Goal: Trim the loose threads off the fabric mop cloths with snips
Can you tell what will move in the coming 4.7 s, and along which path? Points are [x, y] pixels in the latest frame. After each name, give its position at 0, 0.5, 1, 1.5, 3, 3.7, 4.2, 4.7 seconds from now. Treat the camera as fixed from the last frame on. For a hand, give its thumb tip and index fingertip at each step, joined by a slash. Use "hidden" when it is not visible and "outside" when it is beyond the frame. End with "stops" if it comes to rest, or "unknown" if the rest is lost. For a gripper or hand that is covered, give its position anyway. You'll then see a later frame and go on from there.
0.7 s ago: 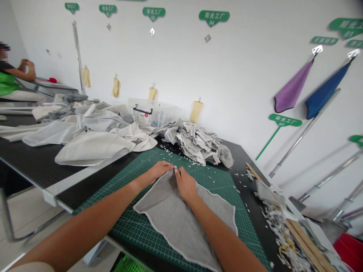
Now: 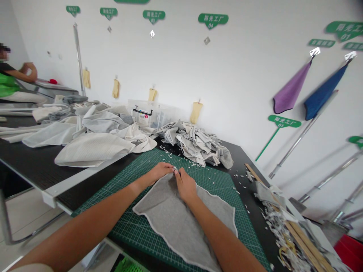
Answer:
gray mop cloth with white hem: [178, 217] [178, 217] [178, 217] [178, 216] [180, 216] [200, 200] [208, 155] [188, 212]
blue-handled thread snips: [177, 172] [177, 172] [177, 172] [177, 172] [182, 171] [216, 149] [298, 148] [245, 172]
left hand: [176, 170]/[176, 172] [175, 170]/[175, 172] [175, 170]/[175, 172] [175, 170]/[174, 172] [177, 168]/[178, 169] [178, 173]/[176, 177] [178, 131]/[182, 132] [181, 151]/[179, 158]
right hand: [177, 172]/[178, 176] [177, 172]/[178, 176] [178, 171]/[178, 176] [178, 172]/[178, 177] [177, 171]/[178, 174] [208, 149]/[211, 152] [271, 143]/[289, 156] [235, 170]/[248, 184]

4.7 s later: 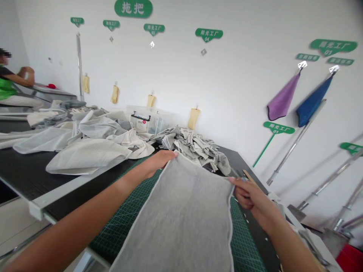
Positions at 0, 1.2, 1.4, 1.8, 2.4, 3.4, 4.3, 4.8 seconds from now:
gray mop cloth with white hem: [184, 223] [172, 229] [172, 229] [171, 229] [172, 229] [172, 228] [177, 225] [191, 188]
blue-handled thread snips: [242, 180] [181, 179] [180, 179] [180, 179] [180, 179] [181, 179] [200, 167] [253, 152]
left hand: [178, 158]/[176, 165] [174, 175]/[175, 177] [174, 175]/[176, 176] [175, 175]/[176, 176] [175, 176]/[177, 177] [176, 175]/[177, 177] [179, 181]/[177, 185] [172, 173]/[169, 178]
right hand: [232, 178]/[245, 192] [181, 177]/[181, 182] [180, 178]/[180, 183] [179, 179]/[180, 184] [179, 179]/[179, 183] [183, 176]/[180, 181] [193, 167]/[194, 170] [243, 150]/[247, 156]

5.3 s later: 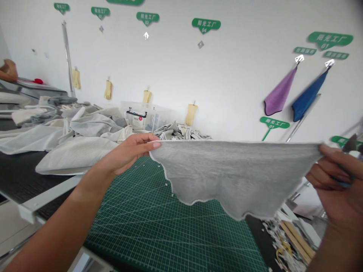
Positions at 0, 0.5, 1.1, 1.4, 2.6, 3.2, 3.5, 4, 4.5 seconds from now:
gray mop cloth with white hem: [233, 174] [203, 207] [192, 208] [190, 204] [196, 205] stops
blue-handled thread snips: [352, 153] [257, 175] [197, 174] [181, 172] [173, 171] stops
left hand: [159, 146]/[162, 147] [165, 165]/[166, 162] [164, 178]/[161, 179] [166, 172]/[164, 172] [170, 168]/[171, 171] stops
right hand: [321, 149]/[336, 166] [250, 177]/[258, 183] [193, 176]/[195, 179] [178, 172]/[178, 173] [172, 170]/[172, 175] stops

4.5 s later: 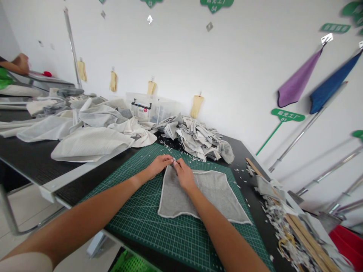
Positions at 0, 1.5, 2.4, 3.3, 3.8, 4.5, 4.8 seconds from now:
gray mop cloth with white hem: [200, 195] [200, 195] [207, 181] [199, 172] [215, 149] [183, 213] [180, 213]
blue-handled thread snips: [177, 163] [181, 163] [226, 137] [231, 140] [340, 132] [206, 157] [187, 164]
left hand: [174, 161]/[175, 163] [175, 159]/[177, 161] [178, 173]/[176, 177] [173, 142]/[175, 145] [166, 92]/[170, 99] [182, 157]/[180, 160] [183, 162]/[182, 163]
right hand: [176, 162]/[176, 167] [176, 162]/[175, 164] [218, 136]/[223, 143] [223, 140]/[230, 148] [303, 128]/[315, 137] [203, 159]/[203, 160] [184, 163]/[183, 165]

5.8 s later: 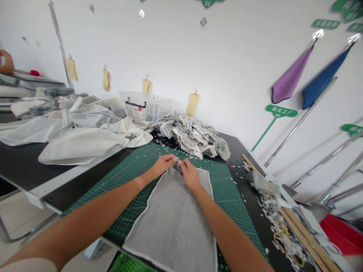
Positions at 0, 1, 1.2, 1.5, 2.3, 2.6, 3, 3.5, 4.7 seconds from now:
gray mop cloth with white hem: [176, 214] [176, 213] [175, 213] [176, 214] [175, 214] [175, 214] [175, 213] [176, 214] [183, 191]
blue-handled thread snips: [181, 163] [181, 164] [182, 164] [181, 164] [182, 165] [181, 165] [181, 165] [181, 164] [215, 140]
left hand: [178, 159]/[179, 162] [178, 160]/[178, 164] [178, 160]/[178, 164] [178, 161]/[178, 164] [178, 162]/[177, 166] [178, 162]/[176, 166] [177, 163]/[176, 167] [178, 162]/[177, 166] [181, 166]/[179, 170]
right hand: [182, 162]/[182, 168] [180, 163]/[180, 168] [181, 162]/[181, 168] [181, 162]/[180, 168] [180, 163]/[180, 168] [180, 163]/[180, 167] [180, 163]/[180, 167] [181, 163]/[180, 169] [209, 140]/[209, 142]

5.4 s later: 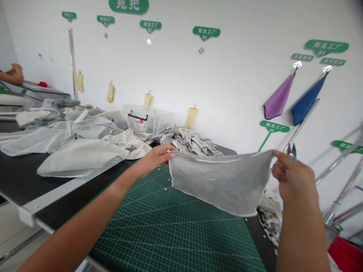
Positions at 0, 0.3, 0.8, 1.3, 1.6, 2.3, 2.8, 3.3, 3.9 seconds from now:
gray mop cloth with white hem: [220, 180] [212, 180] [211, 172] [199, 203] [188, 211] [99, 136] [100, 140] [105, 142] [105, 142]
blue-handled thread snips: [292, 153] [291, 154] [290, 154] [232, 154] [224, 154] [248, 150] [231, 148] [218, 160] [207, 175]
crumpled gray mop cloth: hidden hidden hidden hidden hidden [157, 135] [157, 135] [161, 133] [169, 127]
left hand: [176, 154]/[178, 154] [173, 150]/[176, 158] [168, 141]/[168, 151] [213, 183]/[211, 192] [185, 148]/[187, 156] [121, 149]/[117, 143] [119, 150]/[120, 146] [157, 140]/[154, 137] [165, 122]/[164, 122]

